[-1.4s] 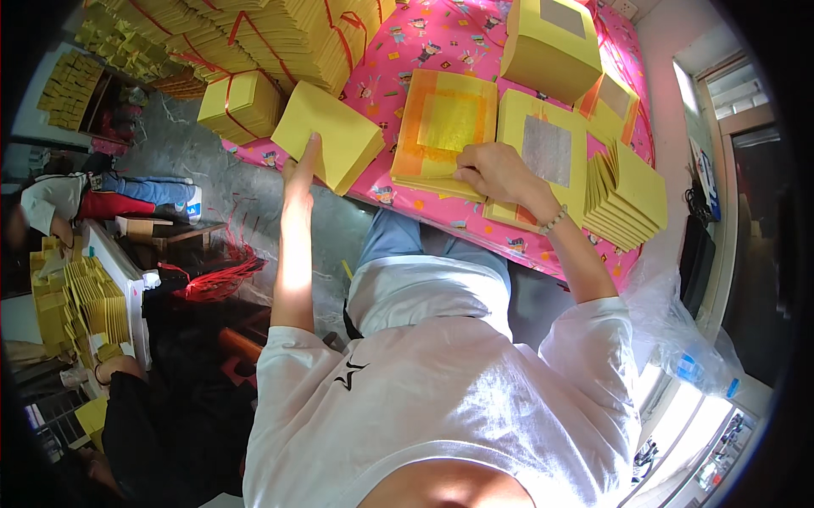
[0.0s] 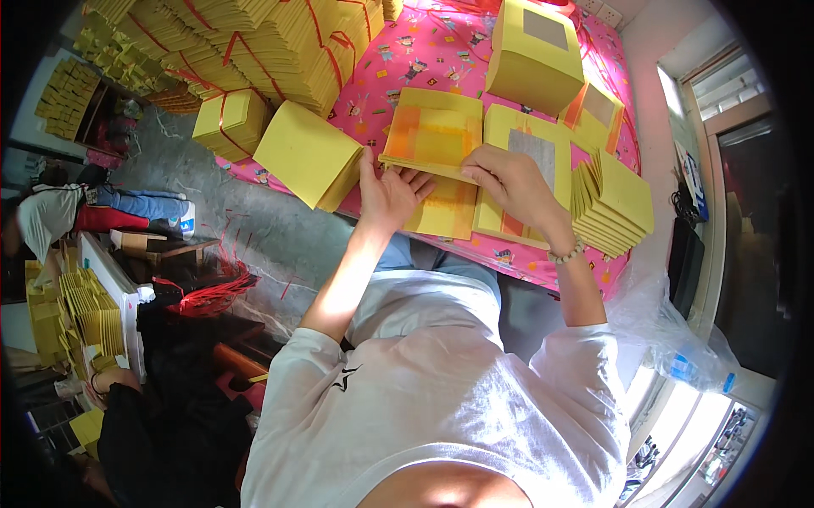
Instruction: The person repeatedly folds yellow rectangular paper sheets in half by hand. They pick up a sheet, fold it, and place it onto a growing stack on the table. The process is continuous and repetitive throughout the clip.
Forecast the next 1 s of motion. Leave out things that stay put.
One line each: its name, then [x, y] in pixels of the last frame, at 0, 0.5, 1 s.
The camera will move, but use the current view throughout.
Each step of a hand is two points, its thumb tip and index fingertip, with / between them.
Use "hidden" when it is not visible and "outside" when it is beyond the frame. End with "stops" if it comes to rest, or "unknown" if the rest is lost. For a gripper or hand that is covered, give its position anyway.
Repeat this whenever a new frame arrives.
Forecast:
yellow paper sheet with orange and gold patch: [435, 133] [437, 142] [447, 159]
left hand: [366, 148]/[417, 147] [392, 155]/[418, 150] [426, 200]/[430, 169]
right hand: [469, 174]/[473, 170] [474, 182]/[478, 177] [481, 130]/[488, 126]

